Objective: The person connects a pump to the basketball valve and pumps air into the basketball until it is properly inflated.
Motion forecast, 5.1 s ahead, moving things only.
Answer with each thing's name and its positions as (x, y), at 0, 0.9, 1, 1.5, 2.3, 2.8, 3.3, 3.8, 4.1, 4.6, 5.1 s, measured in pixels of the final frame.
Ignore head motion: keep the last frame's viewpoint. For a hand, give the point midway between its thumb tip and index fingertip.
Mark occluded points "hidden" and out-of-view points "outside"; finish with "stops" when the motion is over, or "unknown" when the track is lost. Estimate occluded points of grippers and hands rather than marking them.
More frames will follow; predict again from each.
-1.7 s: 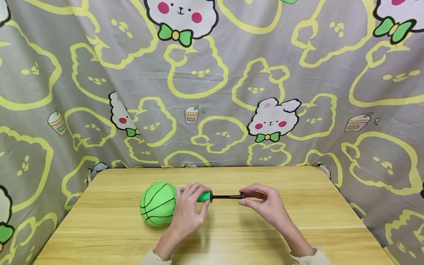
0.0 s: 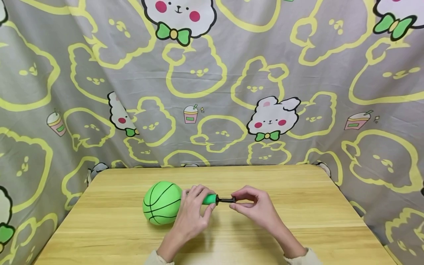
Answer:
left hand: (216, 203) (209, 196) (209, 196) (210, 198) (215, 202) (219, 204) (217, 202) (211, 198) (210, 197) (209, 197) (214, 199)
right hand: (232, 203) (248, 197) (248, 197) (243, 199) (230, 203) (225, 206) (231, 204) (241, 200) (249, 198) (248, 197) (241, 199)

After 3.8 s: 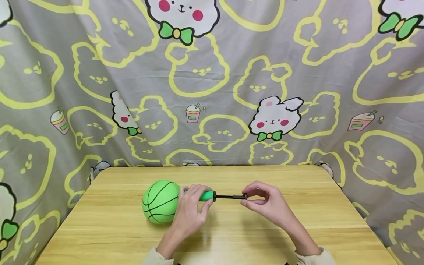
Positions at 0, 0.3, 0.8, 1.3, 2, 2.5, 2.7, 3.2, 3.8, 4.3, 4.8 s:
left hand: (213, 198) (212, 197) (211, 196) (215, 198) (221, 203) (221, 203) (219, 201) (214, 197) (212, 195) (213, 197) (218, 201)
right hand: (243, 200) (251, 197) (250, 197) (243, 199) (229, 204) (230, 204) (233, 203) (246, 198) (251, 196) (243, 199) (233, 202)

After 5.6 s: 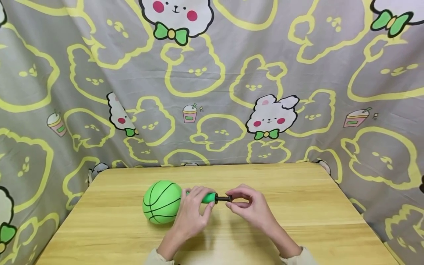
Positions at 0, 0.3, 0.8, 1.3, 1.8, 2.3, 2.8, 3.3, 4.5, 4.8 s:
green and black hand pump: (213, 198) (210, 195) (206, 192) (205, 192) (207, 195) (212, 197) (211, 196) (206, 190) (206, 192) (208, 194)
left hand: (216, 200) (212, 197) (206, 193) (206, 192) (210, 196) (215, 199) (214, 197) (207, 192) (207, 194) (210, 196)
right hand: (227, 202) (233, 198) (245, 195) (245, 193) (235, 197) (226, 201) (221, 199) (234, 194) (237, 193) (230, 196)

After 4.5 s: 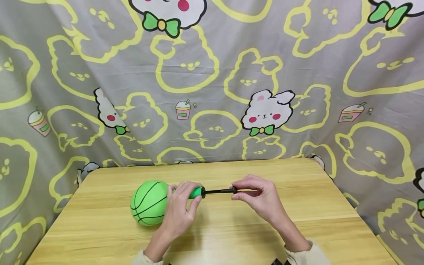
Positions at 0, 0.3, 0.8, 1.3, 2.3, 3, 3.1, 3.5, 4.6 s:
green and black hand pump: (201, 192) (203, 194) (205, 197) (205, 197) (197, 192) (198, 193) (199, 194) (202, 196) (206, 202)
left hand: (202, 194) (205, 195) (208, 198) (208, 199) (198, 193) (200, 195) (201, 195) (204, 197) (209, 205)
right hand: (233, 193) (226, 196) (216, 200) (218, 200) (239, 193) (235, 197) (233, 197) (226, 199) (220, 208)

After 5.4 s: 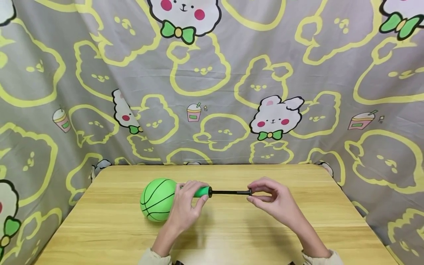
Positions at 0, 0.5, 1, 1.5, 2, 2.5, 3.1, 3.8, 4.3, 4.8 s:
left hand: (209, 193) (209, 192) (211, 194) (216, 197) (217, 199) (213, 197) (208, 195) (208, 194) (211, 197) (215, 201)
right hand: (250, 195) (247, 191) (237, 194) (229, 197) (225, 200) (234, 198) (248, 195) (242, 196) (233, 198) (224, 202)

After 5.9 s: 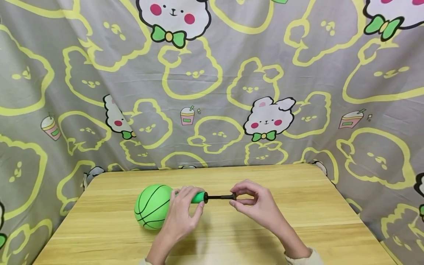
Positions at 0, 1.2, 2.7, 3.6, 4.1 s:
right hand: (232, 199) (233, 199) (227, 204) (244, 197) (235, 199)

